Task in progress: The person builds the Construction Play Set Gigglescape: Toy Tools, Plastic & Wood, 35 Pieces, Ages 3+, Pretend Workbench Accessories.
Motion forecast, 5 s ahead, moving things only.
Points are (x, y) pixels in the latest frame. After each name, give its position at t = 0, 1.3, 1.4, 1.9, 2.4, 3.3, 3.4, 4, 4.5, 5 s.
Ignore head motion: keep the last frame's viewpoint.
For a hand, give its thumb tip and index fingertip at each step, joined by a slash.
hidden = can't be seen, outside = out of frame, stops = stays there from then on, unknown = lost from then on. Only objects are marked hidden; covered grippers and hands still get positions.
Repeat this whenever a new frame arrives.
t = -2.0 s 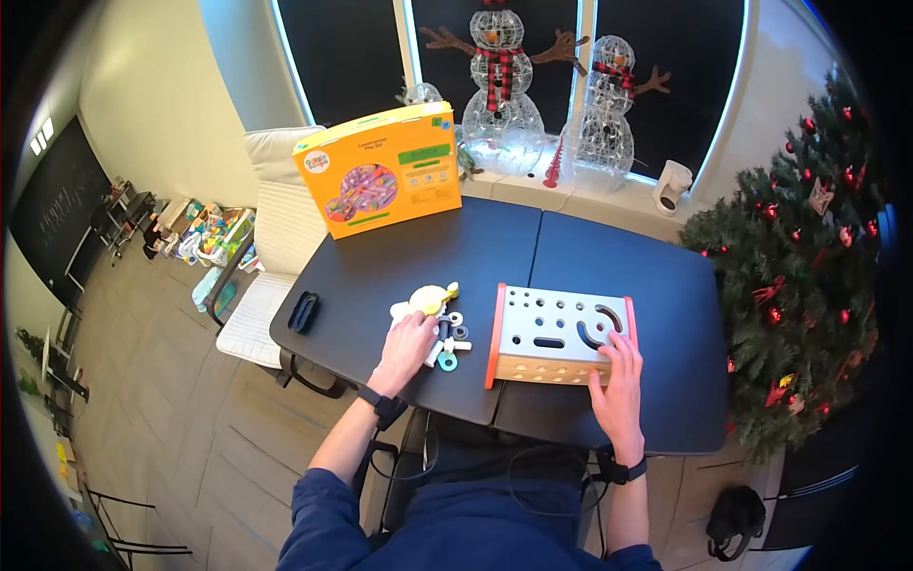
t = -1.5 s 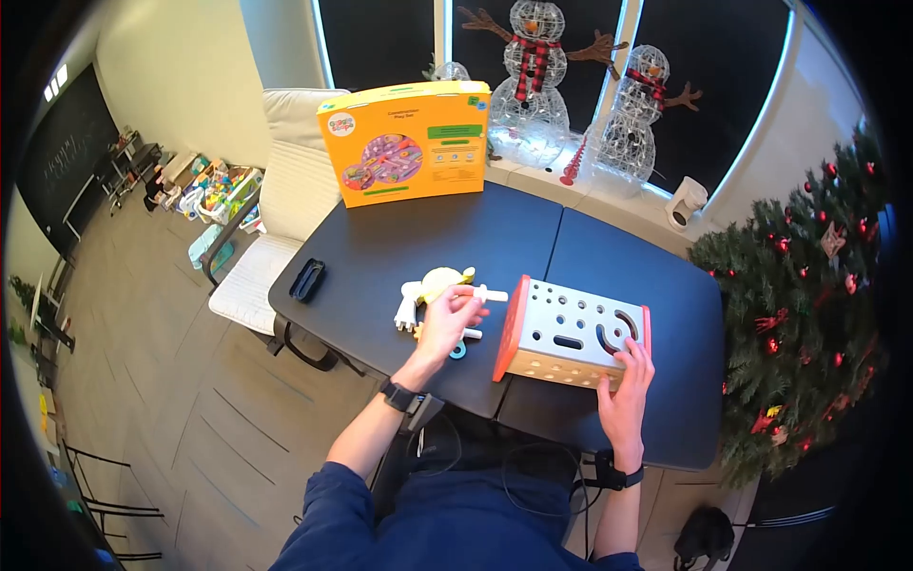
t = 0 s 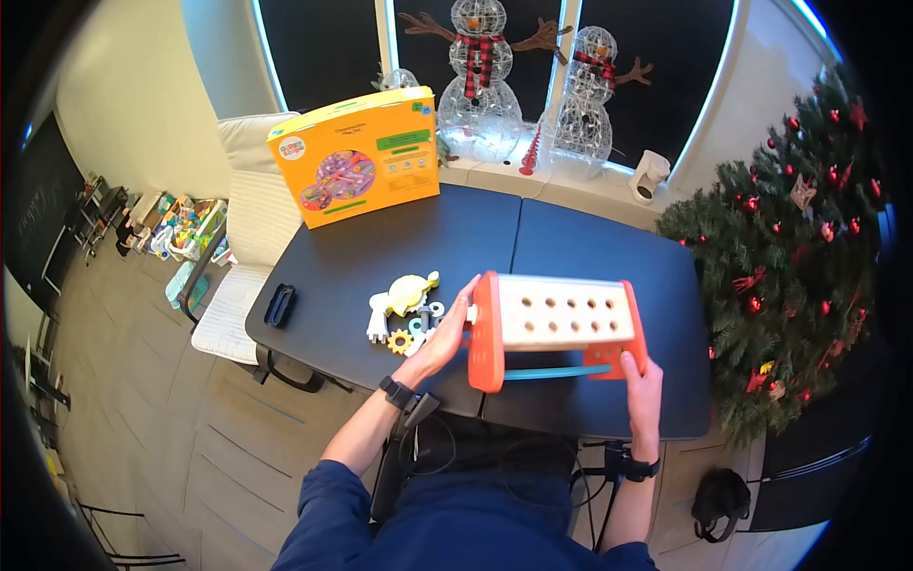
wooden toy toolbox with red ends: (556, 328) (544, 345) (544, 345) (546, 344) (556, 341) (548, 345) (550, 348) stops
white toy bolt: (472, 314) (475, 367) (475, 367) (475, 367) (480, 367) (489, 367) stops
white toy nut: (437, 308) hidden hidden (439, 276) (518, 355) (502, 363) (500, 367) (497, 376) stops
left hand: (462, 294)/(479, 284) (439, 312)/(436, 311) (433, 309)/(430, 310) (443, 295)/(442, 289) (516, 366)/(527, 338) (485, 353)/(476, 330) (483, 360)/(473, 335) (491, 381)/(475, 344) stops
right hand: (626, 354)/(619, 352) (617, 335)/(614, 325) (617, 335)/(615, 327) (618, 335)/(620, 325) (518, 368)/(523, 352) (502, 371)/(507, 360) (499, 373)/(504, 362) (498, 379)/(499, 374) stops

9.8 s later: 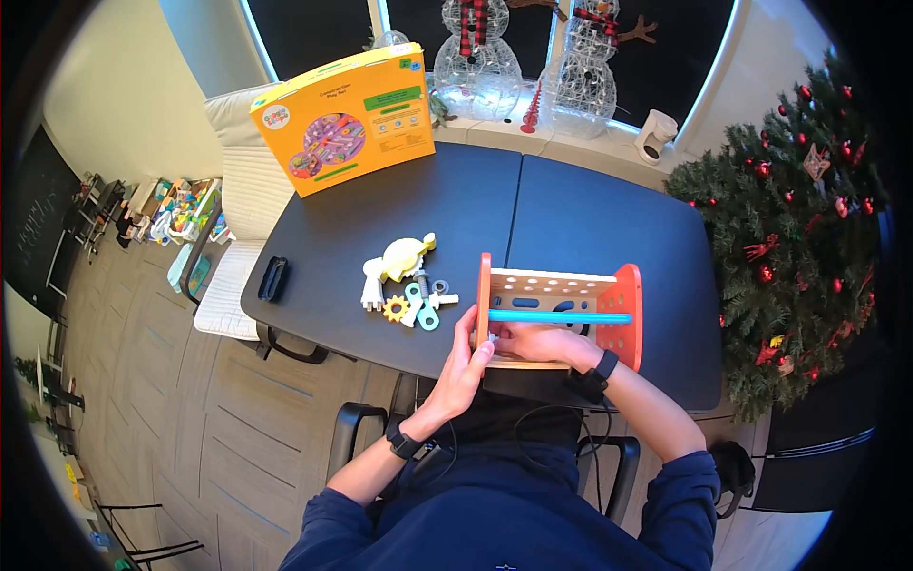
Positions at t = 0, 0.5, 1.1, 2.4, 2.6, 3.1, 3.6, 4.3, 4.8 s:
right hand: (494, 344)/(500, 338) (491, 341)/(494, 333) (489, 340)/(492, 331) (490, 340)/(486, 331) (489, 337)/(486, 329) (487, 338)/(486, 326) (486, 349)/(483, 331) (483, 345)/(483, 334) (485, 347)/(484, 340)

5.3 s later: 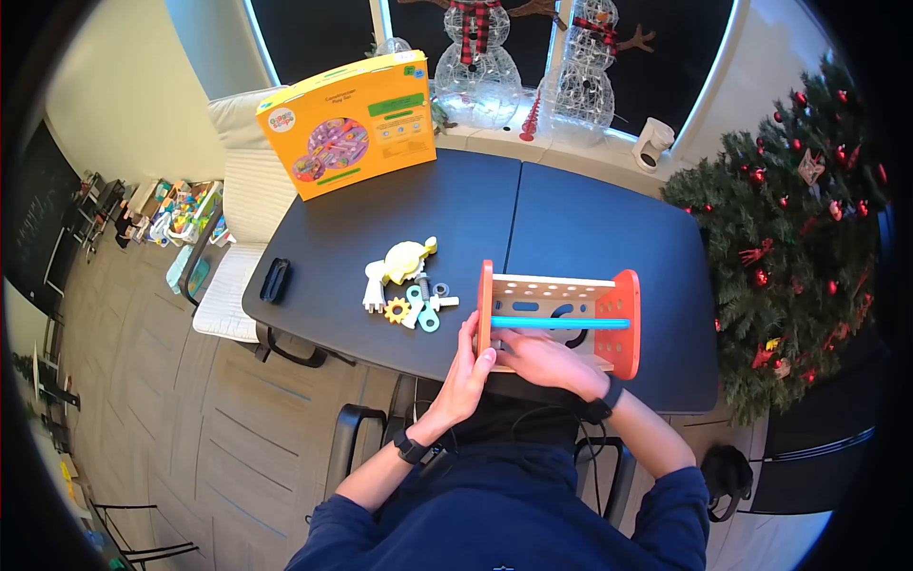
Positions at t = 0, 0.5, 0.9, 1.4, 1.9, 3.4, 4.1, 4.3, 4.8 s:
wooden toy toolbox with red ends: (559, 323) (558, 318) (566, 304) (556, 274) (547, 290) stops
white toy bolt: hidden hidden (496, 309) (477, 236) (474, 255) stops
white toy bolt: (412, 317) (412, 317) (412, 317) (412, 317) (412, 317) (491, 376) (508, 377) (511, 373) (519, 358)
yellow toy gear: (398, 310) (398, 310) (398, 310) (398, 310) (398, 310) (398, 310) (401, 319) (414, 324) (514, 352)
left hand: (492, 350)/(475, 310) (496, 343)/(477, 306) (467, 328)/(475, 294) (478, 316)/(475, 271) (474, 337)/(472, 293) (427, 338)/(417, 321) (406, 332)/(390, 311) (424, 337)/(402, 313) (506, 369)/(502, 333)
right hand: (496, 352)/(494, 337) (654, 304)/(638, 302) (673, 291)/(634, 284) (623, 317)/(624, 290) (615, 331)/(612, 314) (489, 392)/(482, 371) (513, 384)/(496, 371) (522, 377)/(502, 366) (523, 368)/(513, 349)

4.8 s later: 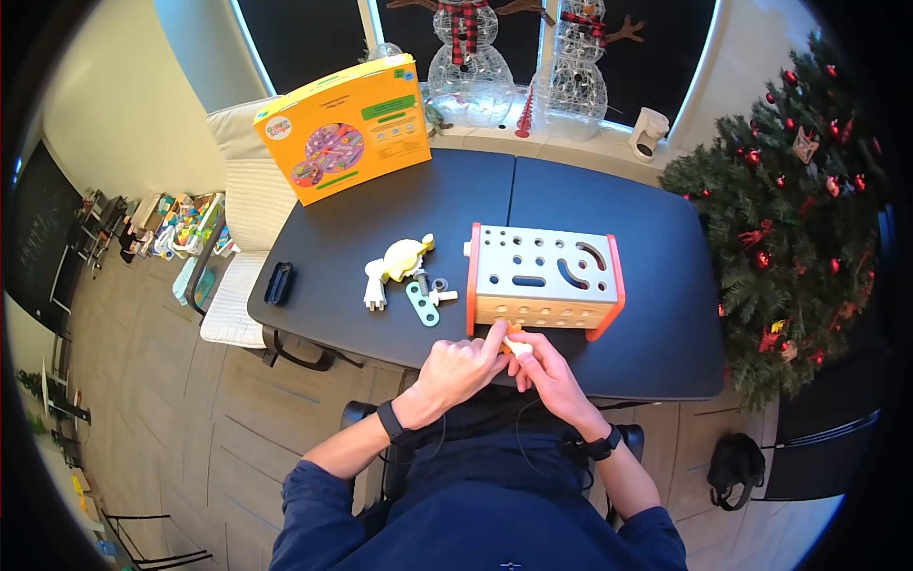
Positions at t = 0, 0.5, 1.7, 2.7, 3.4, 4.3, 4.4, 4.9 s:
white toy bolt: (518, 347) (526, 322) (523, 325) (518, 312) stops
yellow toy gear: (511, 340) (536, 337) (523, 318) (519, 306) stops
grey toy bolt: (422, 281) (422, 281) (422, 281) hidden (415, 274) (564, 325) (564, 326) (563, 313)
left hand: (505, 358)/(499, 322) (518, 359)/(526, 325) (522, 329)/(511, 285) (472, 294)/(455, 261) (422, 273)/(409, 286) (495, 352)/(499, 340) (490, 349)/(494, 338) (483, 341)/(487, 333)
right hand: (521, 356)/(510, 338) (526, 347)/(532, 337) (528, 331)/(520, 329) (559, 338)/(550, 343) (539, 354)/(530, 358) (565, 342)/(565, 321) (566, 340)/(570, 316) (565, 319)/(580, 286)

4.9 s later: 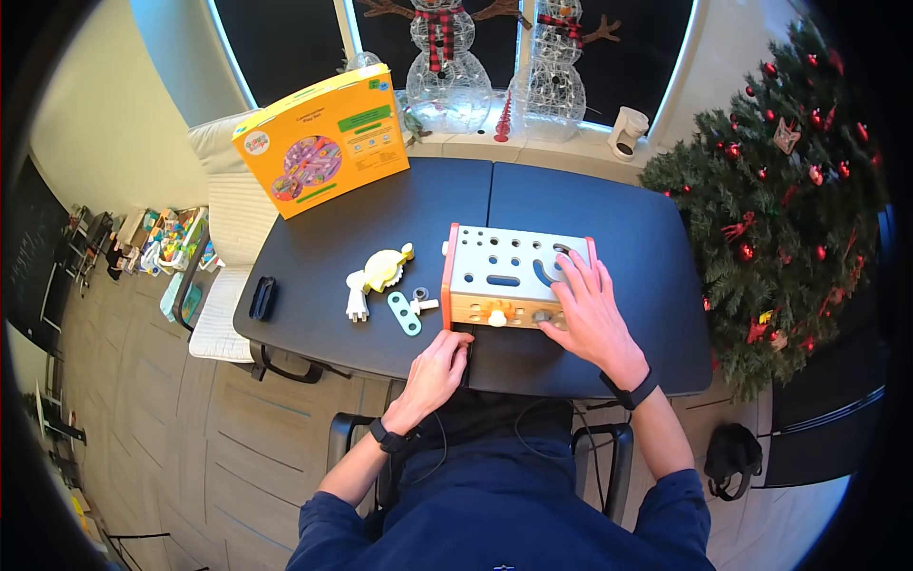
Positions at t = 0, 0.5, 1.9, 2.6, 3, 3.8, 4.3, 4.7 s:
wooden toy toolbox with red ends: (519, 278) (509, 279) (516, 316) (514, 319) (514, 320) (511, 322) stops
white toy bolt: (445, 247) (447, 221) (494, 279) stops
white toy bolt: (498, 317) (502, 294) (539, 311) stops
yellow toy gear: (498, 311) (502, 287) hidden hidden hidden (557, 316) stops
grey toy bolt: (542, 317) (544, 305) (536, 348) stops
grey toy nut: (421, 294) (421, 294) (421, 294) (425, 291) (454, 307) (528, 347) stops
left hand: (464, 348)/(468, 340) (460, 349)/(462, 337) (474, 305)/(472, 284) (429, 291)/(421, 282) (496, 334)/(502, 317) (526, 354)/(518, 342) (521, 360)/(514, 345) (522, 361)/(508, 345)
right hand: (545, 323)/(559, 290) (548, 310)/(568, 286) (551, 341)/(540, 355) (550, 345)/(538, 354) (550, 345)/(537, 353) (555, 350)/(546, 346) stops

